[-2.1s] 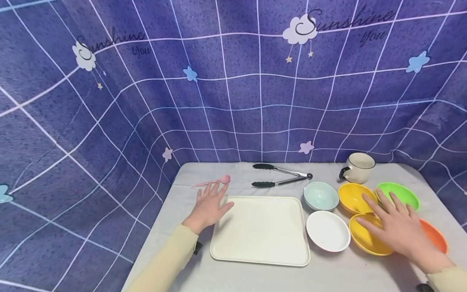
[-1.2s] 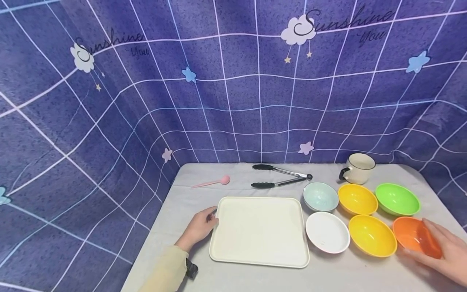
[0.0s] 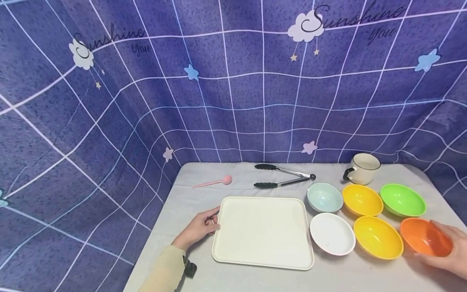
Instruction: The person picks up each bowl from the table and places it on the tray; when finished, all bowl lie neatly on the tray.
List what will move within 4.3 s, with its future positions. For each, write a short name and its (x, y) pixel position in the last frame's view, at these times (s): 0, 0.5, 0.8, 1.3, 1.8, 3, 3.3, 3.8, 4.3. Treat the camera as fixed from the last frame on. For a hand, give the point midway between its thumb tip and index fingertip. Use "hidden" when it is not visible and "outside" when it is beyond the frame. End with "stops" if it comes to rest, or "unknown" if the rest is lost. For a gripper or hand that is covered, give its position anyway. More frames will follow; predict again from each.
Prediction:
orange bowl: (426, 238) (435, 231) (431, 227) (399, 212) (340, 200) (244, 204) (235, 202) (227, 201) (226, 202)
right hand: (420, 235) (428, 227) (423, 225) (391, 213) (335, 200) (240, 205) (231, 204) (222, 201) (224, 199)

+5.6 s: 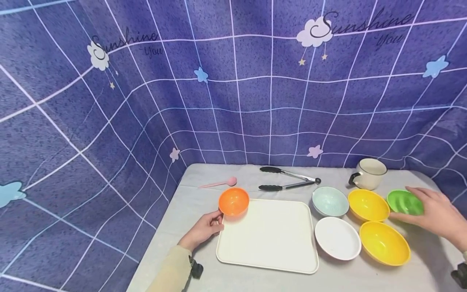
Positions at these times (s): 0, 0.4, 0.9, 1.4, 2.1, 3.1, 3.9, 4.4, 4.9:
green bowl: (409, 205) (407, 204) (406, 204) (406, 204) (417, 202) (320, 208) (254, 238) (233, 242) (226, 243)
right hand: (394, 201) (401, 204) (401, 204) (402, 206) (411, 201) (313, 208) (247, 238) (225, 240) (217, 241)

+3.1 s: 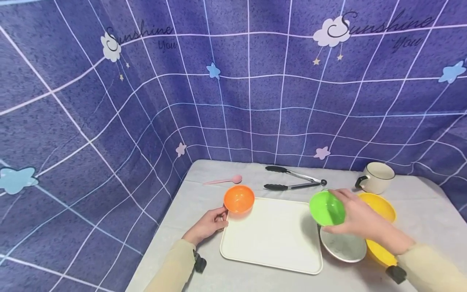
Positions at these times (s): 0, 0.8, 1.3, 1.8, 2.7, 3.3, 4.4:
green bowl: (328, 209) (259, 236) (237, 240) (230, 240) stops
yellow bowl: (384, 253) (384, 253) (384, 253) (384, 253) (384, 253) (384, 253) (388, 244)
right hand: (321, 209) (253, 236) (231, 237) (222, 238) (274, 229) (363, 235) (379, 242)

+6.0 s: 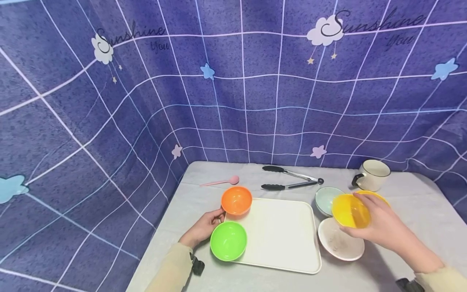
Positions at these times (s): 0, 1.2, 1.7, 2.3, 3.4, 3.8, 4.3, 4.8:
yellow bowl: (352, 212) (272, 204) stops
yellow bowl: (375, 199) (375, 199) (375, 199) (375, 199) (373, 206) (371, 205) (372, 205) (388, 206)
right hand: (343, 211) (267, 203) (261, 201) (269, 199) (368, 204) (366, 205) (367, 206) (383, 207)

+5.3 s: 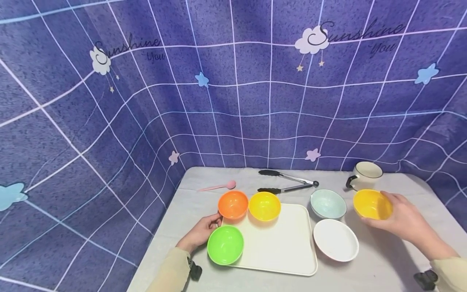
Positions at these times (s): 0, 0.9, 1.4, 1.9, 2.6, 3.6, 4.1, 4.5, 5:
yellow bowl: (374, 205) (317, 215) (289, 227) (266, 245) (262, 248) stops
right hand: (368, 206) (311, 213) (283, 226) (260, 244) (257, 248) (330, 232) (329, 238) stops

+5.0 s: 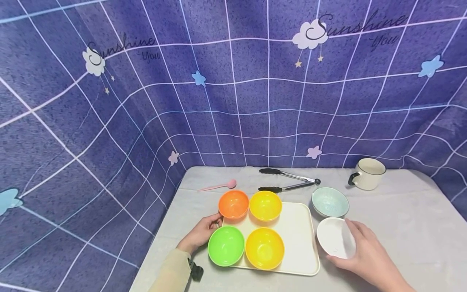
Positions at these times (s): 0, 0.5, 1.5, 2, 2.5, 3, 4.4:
white bowl: (338, 238) (327, 240) (305, 252) stops
right hand: (332, 238) (322, 239) (298, 252) (299, 252) (313, 222) (323, 202) (322, 200)

